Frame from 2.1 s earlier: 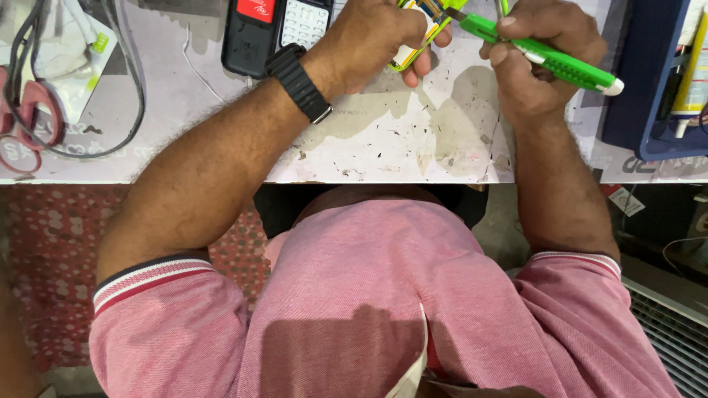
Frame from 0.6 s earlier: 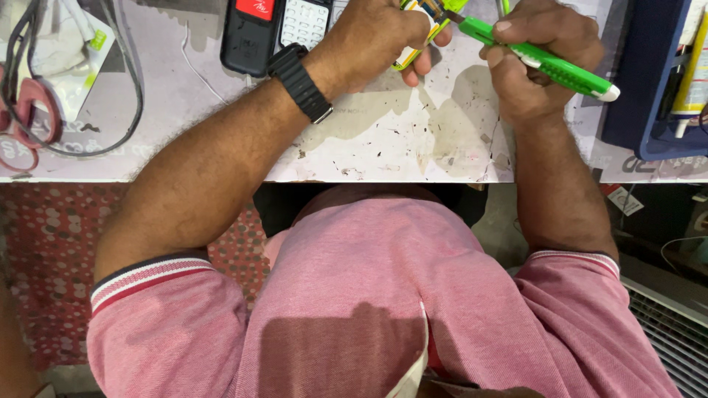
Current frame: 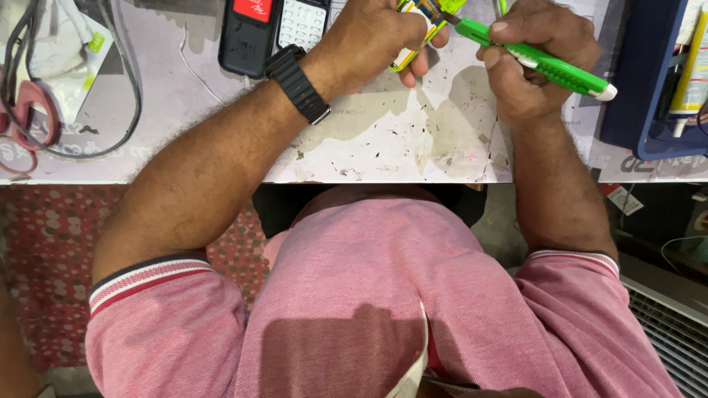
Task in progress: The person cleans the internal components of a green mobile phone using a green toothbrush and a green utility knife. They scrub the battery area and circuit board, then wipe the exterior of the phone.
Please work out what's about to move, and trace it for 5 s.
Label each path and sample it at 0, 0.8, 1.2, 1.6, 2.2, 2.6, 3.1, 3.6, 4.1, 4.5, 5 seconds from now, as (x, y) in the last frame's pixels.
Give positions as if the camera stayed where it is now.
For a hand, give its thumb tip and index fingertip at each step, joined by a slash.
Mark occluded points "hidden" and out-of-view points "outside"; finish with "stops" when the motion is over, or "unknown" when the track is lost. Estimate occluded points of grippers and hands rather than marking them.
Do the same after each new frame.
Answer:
left hand: (423, 31)/(444, 30) (424, 31)/(442, 30) (425, 32)/(444, 30) (429, 33)/(444, 36) (431, 35)/(442, 43) (433, 34)/(440, 44) (432, 37)/(439, 47) (431, 37)/(438, 46) (431, 37)/(438, 46) (426, 44)/(441, 43) (423, 38)/(442, 32)

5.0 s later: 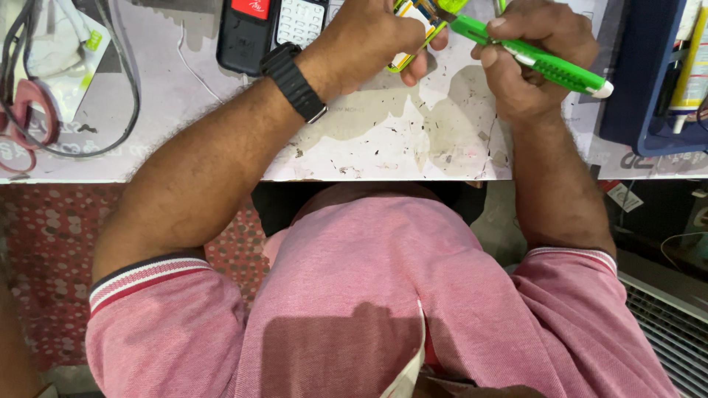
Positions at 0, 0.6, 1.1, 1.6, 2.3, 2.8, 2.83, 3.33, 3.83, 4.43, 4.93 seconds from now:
green mobile phone: (423, 24) (421, 24) (421, 24) (423, 26) (420, 26) (426, 26) (426, 25) (407, 6) outside (399, 7) (397, 14)
green utility knife: (530, 55) (533, 54) (526, 50) (519, 51) (520, 51) (555, 47) (573, 45) (660, 92) (570, 69) hidden hidden
left hand: (423, 33)/(442, 28) (422, 32)/(439, 29) (422, 34)/(439, 29) (422, 38)/(437, 34) (422, 39)/(440, 27) (424, 36)/(437, 34) (425, 33)/(436, 37) outside/(424, 7) outside outside/(419, 3) outside/(420, 12)
right hand: (488, 41)/(500, 26) (495, 37)/(507, 21) (488, 35)/(499, 21) (480, 37)/(492, 19) (480, 35)/(490, 19) (524, 32)/(542, 20) (536, 28)/(558, 16) (646, 106)/(652, 48) (572, 96)/(592, 21) (594, 54)/(589, 57) unknown

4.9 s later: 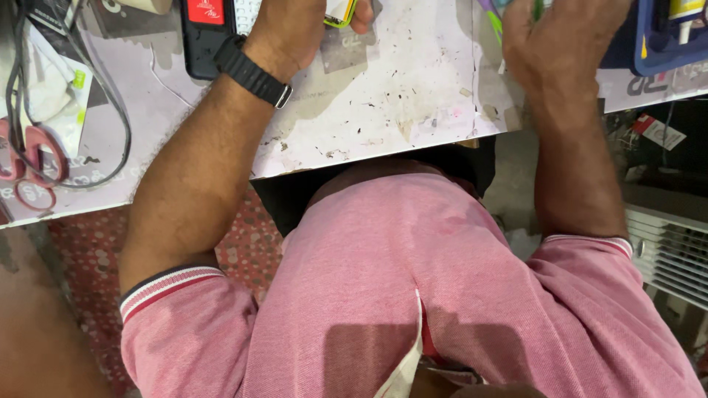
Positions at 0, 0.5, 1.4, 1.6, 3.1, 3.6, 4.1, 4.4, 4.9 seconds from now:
green mobile phone: (340, 10) (341, 5) outside outside (350, 2) (346, 1) outside outside outside
green and purple toothbrush: (491, 15) (467, 3) outside outside outside outside outside outside outside
left hand: outside/(363, 3) outside outside outside outside outside outside outside outside

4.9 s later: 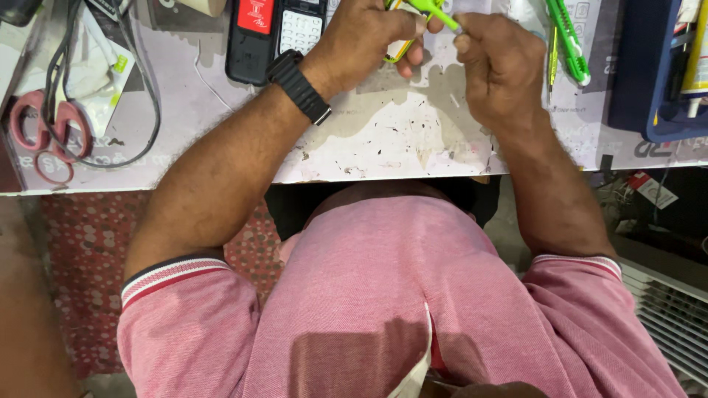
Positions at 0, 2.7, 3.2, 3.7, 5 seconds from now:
green mobile phone: (407, 25) hidden outside (415, 13) (421, 36)
green and purple toothbrush: (451, 23) outside (565, 27) (517, 37) (476, 30)
right hand: (467, 32)/(467, 20) outside outside/(552, 16) (519, 59)/(515, 43) (493, 45)/(487, 24)

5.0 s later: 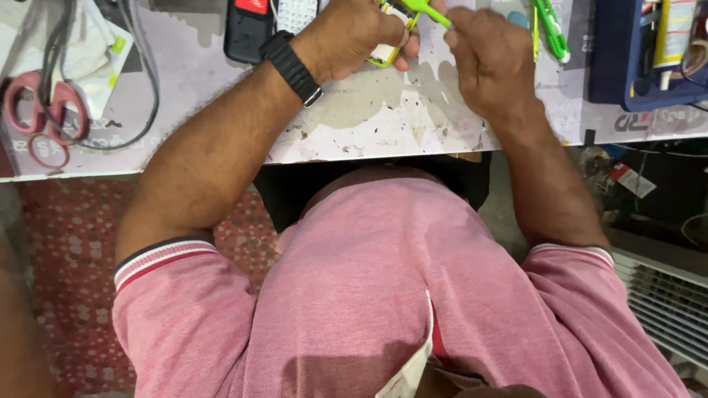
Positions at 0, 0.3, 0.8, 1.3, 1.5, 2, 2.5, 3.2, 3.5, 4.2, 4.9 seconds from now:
green mobile phone: (396, 28) (394, 29) (400, 30) (398, 31) (398, 25) (397, 22) (400, 12) (399, 12) (399, 12) (397, 21) (392, 28)
green and purple toothbrush: (442, 20) (438, 17) (434, 25) (435, 28) (455, 24) (441, 39) outside outside outside (444, 15) (440, 15)
left hand: (405, 33)/(426, 21) (408, 32)/(419, 30) (410, 35)/(439, 11) (410, 31)/(426, 25) (406, 32)/(424, 19) (406, 39)/outside (402, 37)/outside (405, 40)/outside (404, 38)/outside (405, 34)/(429, 20) (402, 30)/(425, 21)
right hand: (459, 33)/(451, 13) (453, 35)/(449, 16) (447, 37)/(438, 25) (448, 39)/(445, 25) (461, 38)/(458, 26) (452, 47)/(453, 33) outside outside (473, 1)/outside (458, 32)/(455, 13) (459, 32)/(451, 12)

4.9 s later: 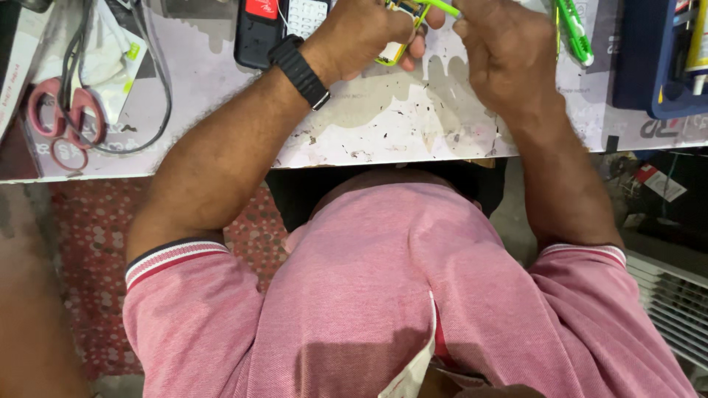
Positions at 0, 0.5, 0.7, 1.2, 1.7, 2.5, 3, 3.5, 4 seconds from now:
green and purple toothbrush: (451, 11) (470, 21) (466, 26) (447, 19) (440, 10) (463, 25) (463, 8) (449, 18) (451, 18)
left hand: (413, 27)/(437, 17) (411, 26)/(424, 30) (413, 28)/(423, 36) (417, 31)/(423, 43) (417, 21)/(429, 22) (410, 20)/(433, 14) (410, 23)/(422, 21) stops
right hand: (471, 29)/(463, 8) (486, 40)/(482, 23) (484, 41)/(483, 26) (463, 38)/(459, 19) (463, 30)/(460, 15) (475, 37)/(473, 22) (478, 30)/(471, 15) (466, 32)/(465, 19) (471, 33)/(467, 18)

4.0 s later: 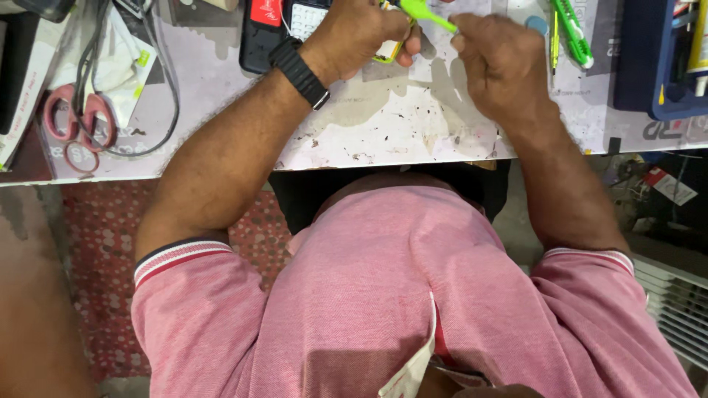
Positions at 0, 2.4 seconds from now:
green and purple toothbrush: (447, 24) (436, 48)
right hand: (467, 38)/(462, 25) (415, 69)/(420, 45)

